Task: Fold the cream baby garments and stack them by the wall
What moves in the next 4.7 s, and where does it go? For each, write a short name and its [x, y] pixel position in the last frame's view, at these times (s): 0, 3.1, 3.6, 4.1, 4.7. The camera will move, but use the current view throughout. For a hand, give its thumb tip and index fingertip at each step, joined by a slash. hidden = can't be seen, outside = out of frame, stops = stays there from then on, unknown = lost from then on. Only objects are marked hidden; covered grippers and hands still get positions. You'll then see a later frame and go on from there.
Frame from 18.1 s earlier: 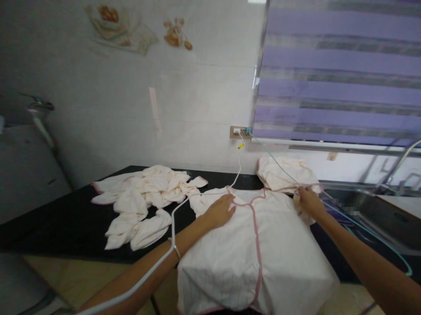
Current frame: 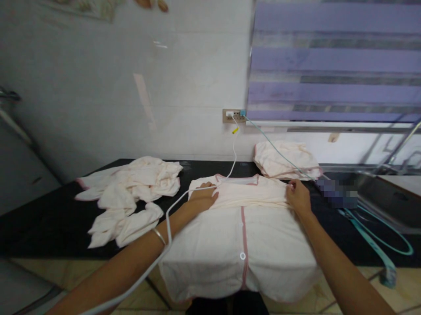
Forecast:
cream baby garment with pink trim: [242, 232] hidden [244, 246] [247, 214] [247, 212]

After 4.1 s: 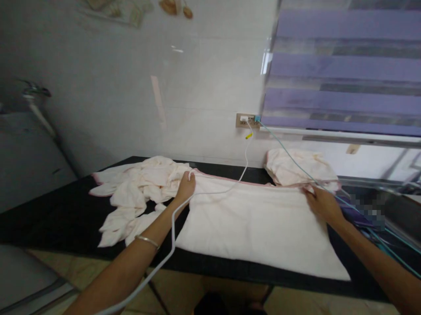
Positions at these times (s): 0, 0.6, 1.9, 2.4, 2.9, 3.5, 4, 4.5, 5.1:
cream baby garment with pink trim: [257, 223] [257, 221] [253, 221] [252, 220] [260, 222] [270, 222] [273, 221] [275, 220] [277, 220]
right hand: [305, 190]/[307, 194] [296, 188]/[303, 187] [250, 192]/[251, 192] [256, 204]/[254, 206] [253, 202]/[252, 205] [244, 189]/[243, 197] [241, 199]/[243, 195] [250, 181]/[245, 188] [256, 175]/[255, 180]

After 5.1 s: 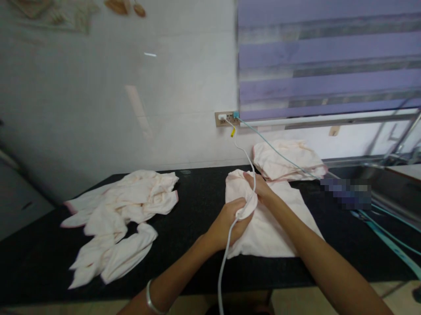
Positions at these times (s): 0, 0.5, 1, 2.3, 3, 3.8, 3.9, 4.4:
cream baby garment with pink trim: [266, 219] [274, 211] [281, 214] [277, 235] [280, 243] [232, 279] [229, 278] [242, 267]
left hand: [255, 211]/[252, 218] [296, 244]/[292, 240] [354, 277]/[324, 250] [279, 246]/[264, 223] [242, 243]/[247, 234] [227, 198]/[220, 212] [227, 203]/[215, 217] [222, 226]/[220, 223]
right hand: [241, 174]/[242, 179] [268, 167]/[265, 171] [290, 173]/[289, 173] [271, 213]/[263, 204] [303, 302]/[273, 259] [291, 218]/[279, 209] [280, 214]/[270, 209] [258, 224]/[262, 214]

